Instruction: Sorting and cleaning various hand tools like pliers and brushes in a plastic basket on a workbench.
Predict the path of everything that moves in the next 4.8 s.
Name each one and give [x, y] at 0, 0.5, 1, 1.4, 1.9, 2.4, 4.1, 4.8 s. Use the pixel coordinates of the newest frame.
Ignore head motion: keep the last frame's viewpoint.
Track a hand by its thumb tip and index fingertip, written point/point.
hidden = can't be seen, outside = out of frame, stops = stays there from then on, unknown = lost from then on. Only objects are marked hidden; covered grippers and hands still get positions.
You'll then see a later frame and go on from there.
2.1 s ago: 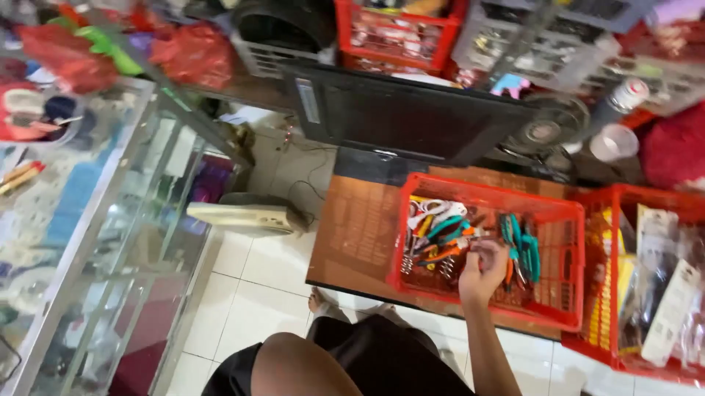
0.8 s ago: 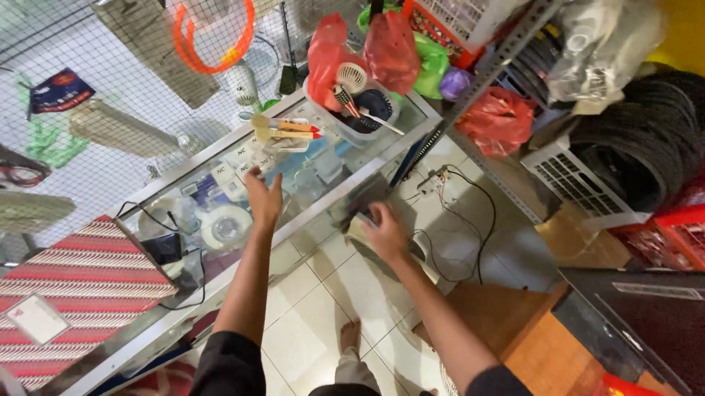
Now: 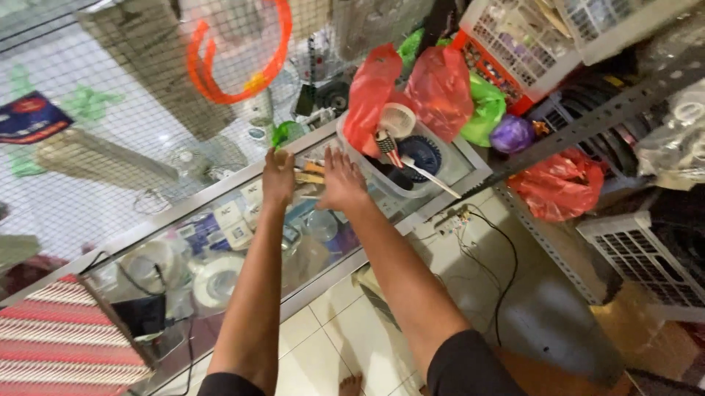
pale-handled brush with red tip: [306, 178] [312, 185] [343, 231] [521, 391] outside outside outside outside
orange-handled brush with red tip: [311, 167] [308, 174] [422, 283] outside outside outside outside outside
small white tray with cloth: [308, 188] [313, 195] [341, 240] outside outside outside outside outside
left hand: [290, 151]/[273, 148] [307, 178]/[291, 157] [343, 203]/[328, 189] [532, 374]/[516, 323] outside outside outside outside
right hand: [319, 208]/[328, 148] [325, 207]/[325, 156] [354, 254]/[360, 209] outside/[543, 361] outside outside outside unknown

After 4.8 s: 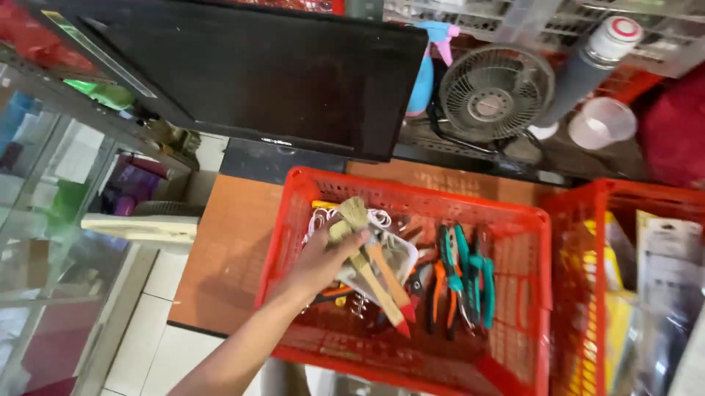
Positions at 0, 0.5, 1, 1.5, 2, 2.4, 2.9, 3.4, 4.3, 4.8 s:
pale-handled brush with red tip: [368, 275] [364, 269] [349, 263] [322, 259] [256, 225] [382, 249] [510, 267] [510, 253] stops
orange-handled brush with red tip: [378, 255] [372, 251] [359, 243] [332, 240] [263, 204] [393, 222] [533, 252] [527, 254] stops
small white tray with cloth: [380, 264] [378, 254] [353, 258] [321, 273] [254, 226] [385, 268] [529, 290] [524, 276] [517, 271] [517, 271]
shallow red plastic tool basket: [408, 286] [408, 286] [408, 286] [390, 273] [312, 254] [303, 266] stops
left hand: [372, 228]/[343, 212] [367, 217]/[329, 210] [364, 222]/[333, 203] [324, 228]/[325, 215] [248, 196]/[244, 180] [377, 219]/[372, 186] [500, 213]/[474, 185] [413, 319]/[411, 286] [375, 352]/[360, 353] [373, 355]/[357, 361]

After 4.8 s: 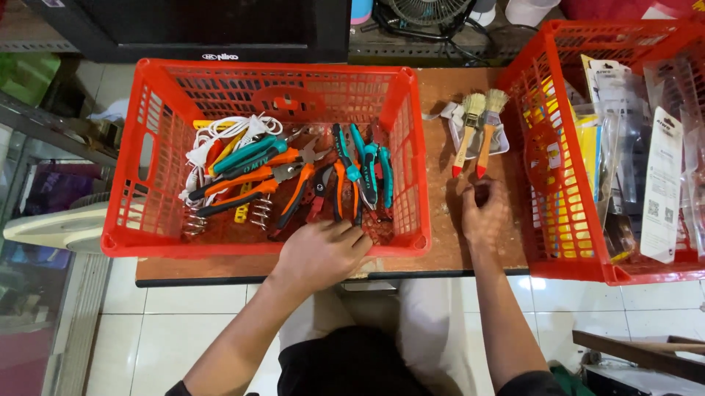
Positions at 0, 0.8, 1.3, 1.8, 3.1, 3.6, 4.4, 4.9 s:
orange-handled brush with red tip: [488, 132] [488, 132] hidden hidden [497, 153] stops
clear plastic blister pack: hidden [636, 136] [636, 136] [653, 131] [474, 88] [617, 94] [678, 93] hidden
left hand: [366, 246]/[350, 255] [401, 247]/[373, 244] [562, 142]/[602, 95] [633, 101]/[640, 100] [434, 122]/[434, 100] [517, 165]/[499, 123] [315, 199]/[318, 166] [343, 178]/[357, 167]
right hand: [468, 186]/[477, 184] [464, 189]/[476, 169] [471, 186]/[474, 179] [466, 186]/[473, 177] [481, 187]/[502, 171] [613, 153]/[635, 117] [640, 127]/[684, 77] [371, 168]/[364, 162]

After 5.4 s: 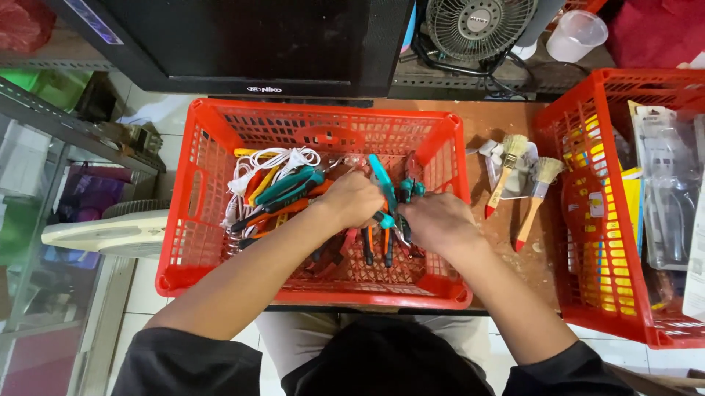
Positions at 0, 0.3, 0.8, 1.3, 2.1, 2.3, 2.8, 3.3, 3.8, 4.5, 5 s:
pale-handled brush with red tip: [503, 174] [503, 174] [503, 174] [503, 174] [503, 174] [503, 174] [503, 174] [503, 174] [502, 167] [543, 161] [482, 156]
large teal-handled combination pliers: [384, 204] [357, 180] [355, 166] [393, 159] [339, 182] [331, 182] [322, 185] [333, 180] [371, 173] [369, 137] [387, 144]
smaller teal-handled pliers: [411, 190] [411, 190] [411, 190] [411, 190] [411, 190] [406, 204] [391, 209] [366, 217] stops
left hand: [367, 222]/[366, 211] [347, 194]/[327, 185] [344, 168]/[305, 170] [398, 169]/[400, 168] [345, 190]/[337, 190] [337, 184]/[327, 184] [327, 187]/[321, 188] [346, 180]/[331, 182] [371, 176]/[357, 189] [390, 143]/[377, 145] [409, 168]/[380, 172]
right hand: [418, 233]/[406, 218] [424, 212]/[409, 198] [399, 187]/[424, 137] [390, 154]/[391, 166] [399, 211]/[395, 201] [389, 228]/[406, 221] [372, 220]/[400, 221] [426, 227]/[409, 225] [501, 197]/[510, 187] [552, 180]/[571, 166] [519, 154]/[507, 139]

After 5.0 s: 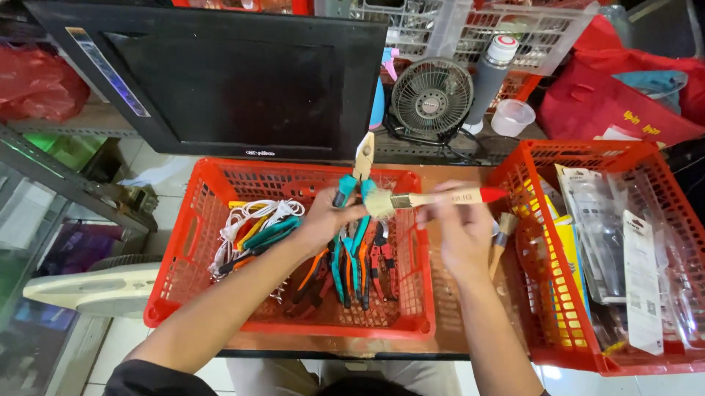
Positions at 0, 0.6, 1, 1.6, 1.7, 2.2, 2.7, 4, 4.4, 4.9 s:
pale-handled brush with red tip: [430, 199] [423, 229] [448, 230] [446, 229] [441, 233] [438, 221] [427, 219] [434, 212] [404, 209] [413, 214]
large teal-handled combination pliers: [355, 189] [343, 186] [353, 194] [356, 199] [355, 198] [349, 199] [334, 192] [336, 189] [354, 209] [364, 201]
left hand: [376, 211]/[353, 215] [359, 179]/[348, 191] [361, 203]/[354, 212] [363, 210]/[359, 213] [362, 207]/[353, 217] [357, 205]/[337, 219] [342, 198]/[341, 207] [346, 196]/[330, 210] [356, 221]/[367, 217] [364, 200]/[342, 200]
right hand: [456, 196]/[447, 186] [400, 217]/[393, 210] [437, 221]/[432, 214] [442, 224]/[432, 212] [435, 225]/[433, 214] [434, 208]/[430, 199] [416, 207]/[415, 195] [426, 202]/[426, 190] [366, 226]/[398, 194] [375, 223]/[411, 200]

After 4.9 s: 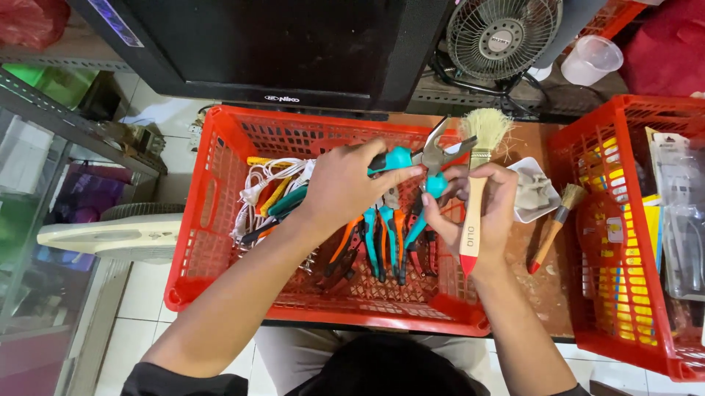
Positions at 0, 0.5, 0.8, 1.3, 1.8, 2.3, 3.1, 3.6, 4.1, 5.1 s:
pale-handled brush with red tip: [477, 189] [475, 217] [476, 226] [487, 228] [487, 204] [530, 217] [519, 206] [496, 237] stops
orange-handled brush with red tip: [554, 227] [554, 227] [554, 227] [554, 227] [554, 227] [554, 227] [554, 227] [564, 222] [590, 223] [472, 219]
large teal-handled combination pliers: [416, 171] [395, 159] [403, 168] [405, 167] [394, 156] [372, 143] [374, 145] [375, 149] [379, 154] [394, 172]
left hand: [419, 172]/[386, 166] [395, 164]/[364, 153] [399, 173]/[377, 166] [414, 190]/[425, 178] [387, 169]/[375, 187] [377, 139]/[372, 145] [378, 143]/[364, 160] [375, 150]/[386, 154] [380, 159]/[389, 168] [428, 182]/[424, 194]
right hand: [427, 197]/[477, 172] [472, 210]/[501, 182] [460, 227]/[458, 213] [490, 220]/[481, 204] [488, 202]/[490, 189] [560, 189]/[525, 204] [521, 205]/[523, 183] [542, 223]/[554, 225] [582, 243]/[595, 230] [493, 238]/[523, 215]

